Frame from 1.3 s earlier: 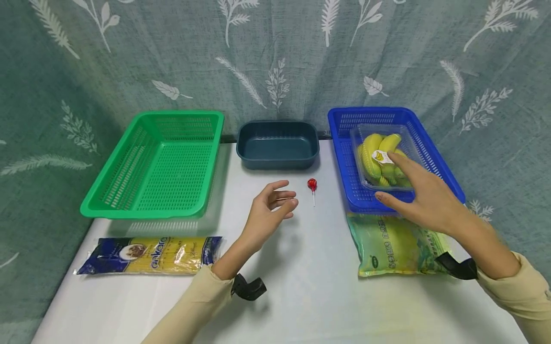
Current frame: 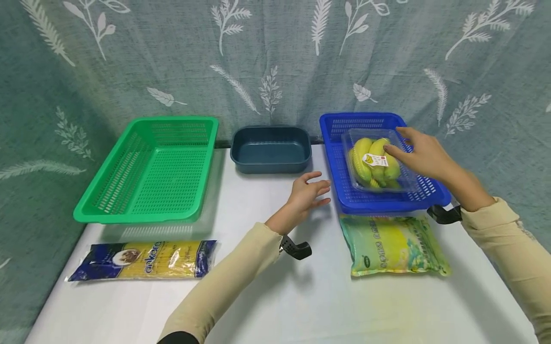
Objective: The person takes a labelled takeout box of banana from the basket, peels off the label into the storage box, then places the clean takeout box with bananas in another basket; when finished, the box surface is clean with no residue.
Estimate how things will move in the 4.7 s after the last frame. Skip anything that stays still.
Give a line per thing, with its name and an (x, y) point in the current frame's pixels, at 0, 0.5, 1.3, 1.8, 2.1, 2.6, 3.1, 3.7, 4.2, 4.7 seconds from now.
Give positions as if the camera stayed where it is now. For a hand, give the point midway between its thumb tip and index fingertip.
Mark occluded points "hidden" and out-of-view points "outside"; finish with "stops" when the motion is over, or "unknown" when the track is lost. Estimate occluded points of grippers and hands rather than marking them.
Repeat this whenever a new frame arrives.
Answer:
clear plastic box of bananas: (378, 161) (378, 161) (376, 162) (371, 163) (369, 164) (372, 162) (377, 144) (374, 129) (357, 123) (335, 119)
white banana label sticker: (375, 161) (375, 161) (373, 160) (368, 162) (365, 162) (366, 162) (370, 145) (367, 129) (351, 122) (326, 121)
left hand: (319, 178) (325, 177) (328, 177) (329, 177) (328, 177) (327, 178) (328, 177) (327, 173) (318, 154) (302, 144)
right hand: (382, 137) (387, 135) (381, 136) (380, 135) (380, 138) (383, 137) (394, 122) (395, 110) (382, 108) (369, 111)

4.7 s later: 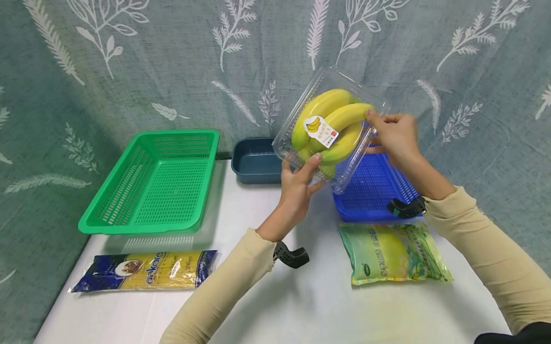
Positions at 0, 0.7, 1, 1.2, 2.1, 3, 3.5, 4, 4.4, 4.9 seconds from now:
clear plastic box of bananas: (330, 129) (311, 143) (312, 160) (305, 166) (287, 189) (278, 226) (277, 237) stops
white banana label sticker: (321, 131) (293, 142) (290, 153) (285, 159) (267, 175) (261, 212) (262, 224) (265, 224) stops
left hand: (299, 153) (264, 156) (259, 161) (253, 163) (234, 180) (234, 218) (236, 231) stops
right hand: (362, 120) (352, 126) (344, 134) (334, 144) (317, 173) (309, 207) (302, 226) (304, 225) (309, 222) (302, 219)

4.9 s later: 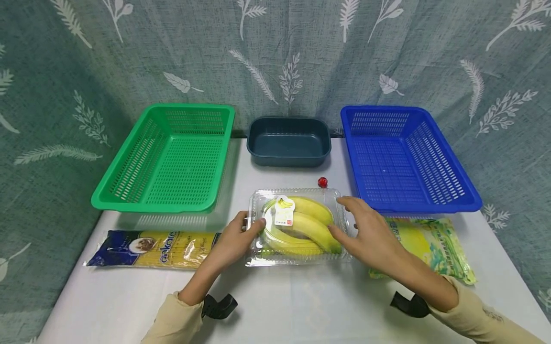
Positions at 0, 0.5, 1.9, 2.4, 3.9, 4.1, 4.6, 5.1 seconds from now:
right hand: (324, 211) (303, 198) (271, 199) (273, 200) (279, 210) (279, 212) (277, 217) (272, 218)

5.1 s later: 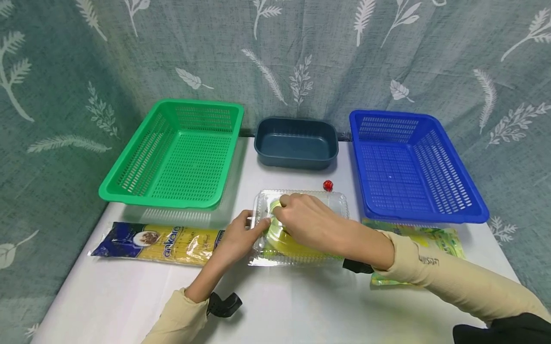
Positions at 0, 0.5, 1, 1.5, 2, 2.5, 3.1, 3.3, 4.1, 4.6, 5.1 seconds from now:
white banana label sticker: hidden hidden hidden hidden hidden (304, 213) (324, 206) (331, 198) (329, 170) (314, 150) (305, 145)
left hand: (257, 218) (257, 218) (257, 218) (257, 218) (258, 218) (253, 206) (255, 181) (257, 166) (257, 132) (258, 135) (257, 138)
right hand: (278, 218) (279, 219) (282, 221) (284, 223) (286, 207) (297, 204) (313, 196) (317, 189) (320, 161) (309, 141) (301, 137)

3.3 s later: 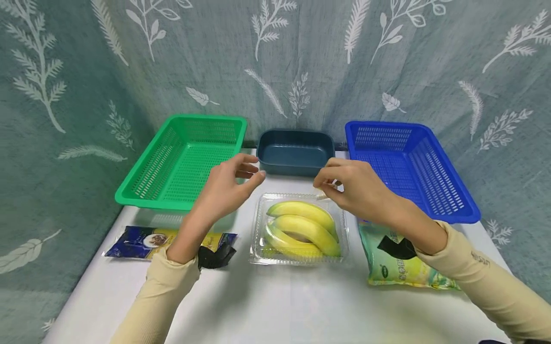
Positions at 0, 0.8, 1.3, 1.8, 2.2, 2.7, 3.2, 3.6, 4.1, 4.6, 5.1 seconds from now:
white banana label sticker: (323, 196) (321, 171) (308, 154) (301, 151) (298, 151) (292, 148) (283, 149) (279, 150) stops
left hand: (256, 168) (258, 140) (259, 143) (259, 147) (259, 151) (257, 147) (257, 147) (258, 148) stops
right hand: (310, 188) (313, 163) (303, 146) (297, 144) (293, 143) (288, 141) (280, 143) (273, 145) stops

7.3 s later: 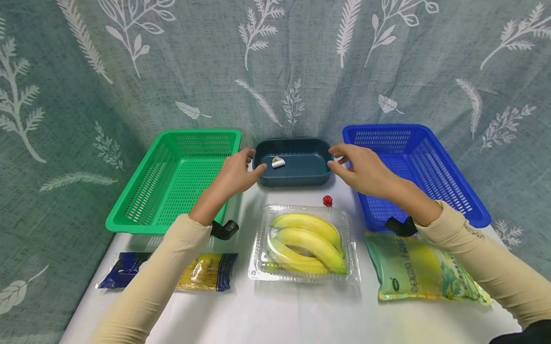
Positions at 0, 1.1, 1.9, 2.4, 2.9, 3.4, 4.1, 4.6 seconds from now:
clear plastic box of bananas: (305, 243) (305, 243) (305, 243) (305, 241) (305, 242) (309, 238) (298, 222) (284, 212)
left hand: (255, 159) (254, 203) (252, 227) (256, 230) (261, 233) (261, 234) (246, 226) (233, 217)
right hand: (321, 159) (340, 205) (348, 230) (345, 237) (342, 241) (346, 237) (339, 216) (325, 198)

